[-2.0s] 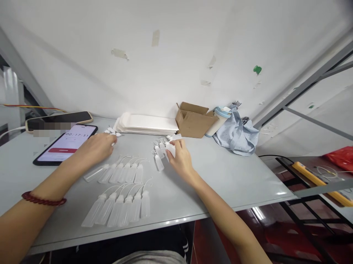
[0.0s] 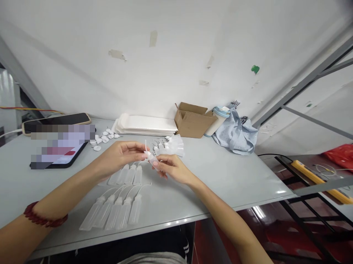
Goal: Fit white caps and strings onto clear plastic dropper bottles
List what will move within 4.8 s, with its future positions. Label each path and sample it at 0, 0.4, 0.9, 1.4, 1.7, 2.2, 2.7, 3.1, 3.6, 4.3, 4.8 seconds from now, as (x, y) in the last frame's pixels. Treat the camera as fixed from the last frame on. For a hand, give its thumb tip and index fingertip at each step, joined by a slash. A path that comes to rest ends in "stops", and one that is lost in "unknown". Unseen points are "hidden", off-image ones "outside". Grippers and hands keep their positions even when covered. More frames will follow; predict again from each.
clear plastic dropper bottle: (154, 162) (156, 160) (157, 160) (158, 159) (158, 158) (158, 158) (159, 156) (157, 158) stops
left hand: (149, 155)/(149, 152) (151, 156)/(150, 157) (152, 158)/(150, 165) (155, 159)/(153, 162) (154, 160)/(155, 161) (153, 160)/(154, 162) (154, 154)/(152, 166) (156, 159)/(154, 164) (155, 158)/(149, 171) (155, 156)/(148, 171) (155, 160)/(151, 170)
right hand: (152, 163)/(155, 171) (156, 155)/(154, 157) (158, 154)/(156, 162) (160, 152)/(156, 160) (162, 148)/(160, 159) (161, 149)/(160, 157) (163, 148)/(162, 155) (161, 150)/(161, 157) (160, 151)/(160, 155) (158, 153)/(159, 156) (157, 158)/(155, 162)

